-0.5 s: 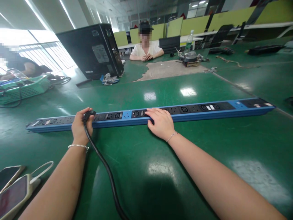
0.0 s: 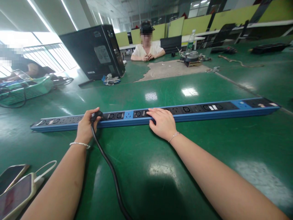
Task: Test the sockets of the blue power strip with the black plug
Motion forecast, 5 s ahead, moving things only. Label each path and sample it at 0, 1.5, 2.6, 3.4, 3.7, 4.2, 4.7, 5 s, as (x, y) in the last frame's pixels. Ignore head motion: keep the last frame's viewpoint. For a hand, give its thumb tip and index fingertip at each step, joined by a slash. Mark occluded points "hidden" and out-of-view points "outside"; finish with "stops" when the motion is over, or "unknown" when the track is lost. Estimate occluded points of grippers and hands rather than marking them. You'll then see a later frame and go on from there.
black plug with cable: (97, 115) (99, 118) (119, 110) (125, 113) (125, 114) stops
left hand: (100, 117)/(98, 110) (103, 120)/(102, 113) (120, 113)/(118, 105) (127, 115)/(126, 108) (128, 115)/(128, 109) stops

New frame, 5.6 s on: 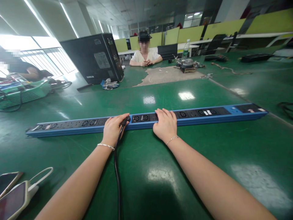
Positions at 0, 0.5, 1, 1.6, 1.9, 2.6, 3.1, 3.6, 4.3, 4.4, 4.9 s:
black plug with cable: (125, 120) (127, 120) (115, 111) (151, 112) (152, 114) (153, 115) (153, 116) (155, 118) (154, 121) (153, 122) (154, 119)
left hand: (127, 122)/(128, 115) (128, 121)/(128, 114) (119, 115)/(118, 108) (153, 114)/(153, 106) (155, 114)/(154, 109) (155, 116)/(156, 110) (156, 118)/(156, 111) (154, 120)/(157, 112) (151, 122)/(152, 113) (152, 121)/(151, 113) (151, 122)/(149, 112)
right hand: (157, 121)/(155, 111) (165, 127)/(163, 111) (165, 125)/(163, 112) (166, 124)/(162, 112) (166, 123)/(162, 112) (166, 123)/(163, 112) (166, 123)/(162, 112) (165, 124)/(162, 111) (154, 123)/(150, 114) stops

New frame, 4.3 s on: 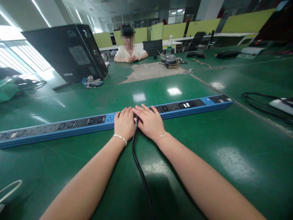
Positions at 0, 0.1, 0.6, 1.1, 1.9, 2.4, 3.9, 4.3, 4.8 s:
black plug with cable: (137, 117) (137, 118) (137, 115) (138, 113) (180, 97) hidden (177, 106) stops
left hand: (134, 118)/(135, 109) (135, 118)/(135, 109) (135, 118)/(132, 109) (137, 118)/(132, 109) (142, 119)/(133, 109) stops
right hand: (136, 119)/(132, 111) (136, 119)/(132, 111) (136, 118)/(133, 110) (135, 112)/(136, 108) (179, 96)/(177, 95) unknown

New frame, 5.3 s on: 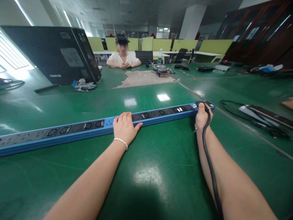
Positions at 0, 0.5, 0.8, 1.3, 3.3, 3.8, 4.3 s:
black plug with cable: (201, 105) (194, 103) (193, 104) (193, 104) hidden (198, 105) (197, 105)
right hand: (200, 103)/(198, 102) (195, 102)/(194, 102) (193, 103)/(192, 102) (193, 104)/(192, 102) unknown

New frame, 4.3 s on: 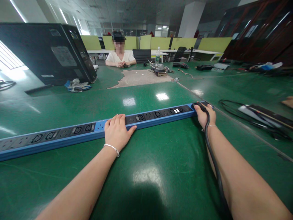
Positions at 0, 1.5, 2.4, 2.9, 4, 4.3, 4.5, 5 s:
black plug with cable: (196, 106) (191, 106) (190, 107) (190, 107) (169, 109) (169, 109) (168, 110) (168, 112)
right hand: (197, 106)/(197, 103) (192, 104)/(193, 103) (189, 108)/(191, 105) (189, 108)/(190, 105) (169, 107)/(168, 108) (169, 108)/(168, 107) (168, 109)/(166, 108) (166, 113)/(167, 109)

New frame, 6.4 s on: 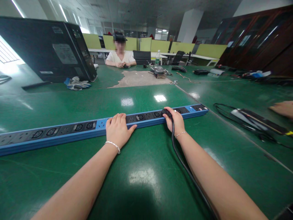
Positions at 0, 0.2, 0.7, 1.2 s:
black plug with cable: (166, 112) (166, 114) (167, 109) (134, 116)
right hand: (165, 114)/(163, 109) (164, 115)/(163, 110) (164, 111)/(166, 106) (131, 117)/(132, 112)

